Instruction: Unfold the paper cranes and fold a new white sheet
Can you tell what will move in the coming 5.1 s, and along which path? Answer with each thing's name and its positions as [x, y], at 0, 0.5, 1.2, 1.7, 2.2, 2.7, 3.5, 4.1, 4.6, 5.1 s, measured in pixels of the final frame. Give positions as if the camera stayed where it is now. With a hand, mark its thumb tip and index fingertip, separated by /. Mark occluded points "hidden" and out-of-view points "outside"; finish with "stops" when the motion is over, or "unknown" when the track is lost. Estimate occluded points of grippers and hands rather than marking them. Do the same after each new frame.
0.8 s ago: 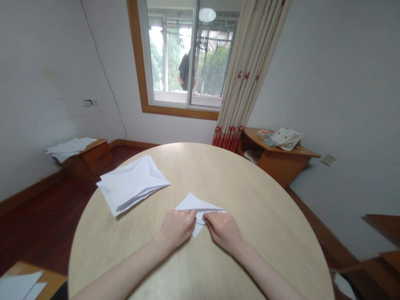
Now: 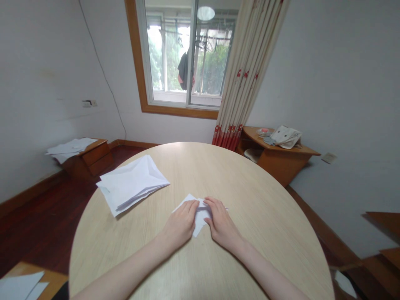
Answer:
left hand: [192, 217]/[201, 204] [191, 220]/[199, 208] [188, 225]/[198, 209] [187, 229]/[197, 209] [193, 224]/[196, 208] [197, 225]/[198, 209] [198, 225]/[198, 210] [198, 225]/[198, 222] [198, 222]/[200, 226] [197, 220]/[197, 224]
right hand: [209, 217]/[202, 203] [208, 218]/[198, 206] [204, 218]/[197, 207] [205, 219]/[200, 206] [205, 219]/[201, 205] [205, 220]/[201, 205] [203, 221]/[199, 206] [204, 226]/[200, 208] [205, 224]/[200, 211] [204, 220]/[200, 219]

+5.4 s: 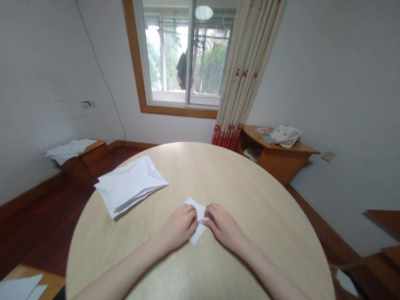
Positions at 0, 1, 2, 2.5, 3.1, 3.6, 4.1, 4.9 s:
left hand: [197, 221]/[197, 224] [198, 219]/[197, 221] [191, 223]/[195, 218] [191, 222]/[200, 219] [198, 227]/[202, 226] [202, 230]/[204, 225] [201, 226]/[200, 223] [196, 220]/[191, 216]
right hand: [205, 219]/[204, 220] [205, 217]/[206, 218] [212, 220]/[211, 218] [214, 221]/[206, 216] [209, 220]/[194, 214] [213, 220]/[195, 209] [216, 222]/[198, 214] [207, 224]/[198, 220]

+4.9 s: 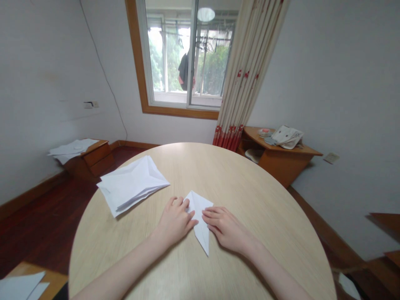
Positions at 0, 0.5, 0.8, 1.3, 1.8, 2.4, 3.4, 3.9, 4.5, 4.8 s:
left hand: [198, 221]/[193, 216] [196, 220]/[195, 211] [195, 221]/[198, 210] [194, 216]/[196, 217] [194, 216]/[197, 220] [196, 232]/[198, 221] [198, 226]/[196, 226] [197, 221]/[197, 223] stops
right hand: [208, 225]/[199, 220] [209, 227]/[200, 229] unknown

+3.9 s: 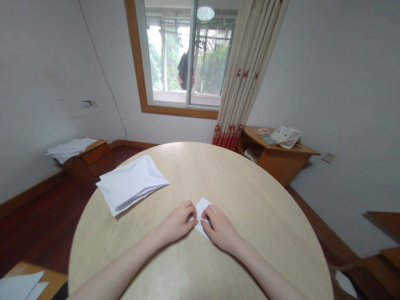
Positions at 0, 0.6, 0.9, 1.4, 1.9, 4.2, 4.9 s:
left hand: [197, 220]/[196, 222] [196, 221]/[197, 221] [196, 221]/[197, 219] [196, 223]/[197, 217] [195, 225]/[197, 218] [187, 221]/[195, 222] [190, 218]/[194, 218]
right hand: [203, 219]/[203, 222] [203, 222]/[203, 220] [204, 222]/[202, 220] [209, 222]/[206, 219] [214, 224]/[208, 221] [199, 235]/[198, 223] [204, 231]/[196, 221]

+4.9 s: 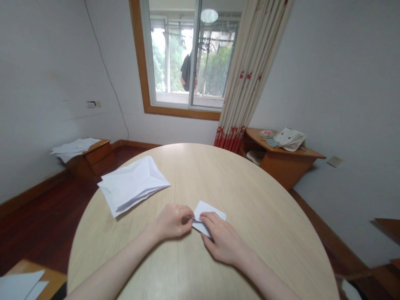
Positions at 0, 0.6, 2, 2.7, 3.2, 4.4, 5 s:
folded white origami paper: [201, 219] [202, 213] [203, 226] [200, 230] stops
left hand: [190, 221]/[195, 221] [192, 214]/[200, 210] [196, 210]/[198, 201] [193, 214]/[195, 205] [191, 219]/[196, 207] [191, 220]/[199, 219] [194, 219]/[200, 220]
right hand: [205, 235]/[197, 224] [211, 222]/[203, 219] [205, 218]/[201, 217] [205, 220]/[207, 221] [207, 220]/[206, 218] [205, 262]/[198, 221] [206, 259]/[198, 222]

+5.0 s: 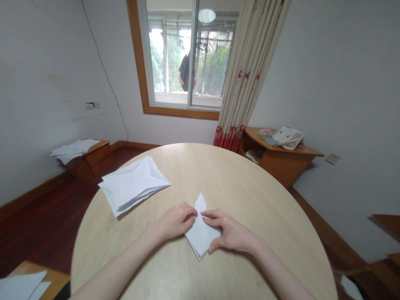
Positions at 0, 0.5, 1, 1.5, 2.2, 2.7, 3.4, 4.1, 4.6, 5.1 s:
folded white origami paper: [200, 229] [200, 228] [201, 228] [202, 227] [203, 226] [203, 226] [203, 225] [203, 225] [204, 225] [203, 218]
left hand: [194, 218]/[200, 218] [201, 240]/[200, 215] [194, 218]/[199, 211] [194, 213]/[198, 204] [191, 212]/[197, 213] [192, 216]/[200, 217] [194, 218]/[200, 220] [196, 220]/[201, 222] [198, 236]/[202, 223] [191, 229]/[202, 219]
right hand: [206, 256]/[198, 220] [206, 234]/[199, 223] [209, 216]/[201, 215] [209, 213]/[206, 216] [214, 212]/[207, 210] [210, 214]/[204, 214] [212, 216]/[203, 218] [209, 216]/[202, 219] [218, 222]/[207, 223] [217, 223]/[211, 228]

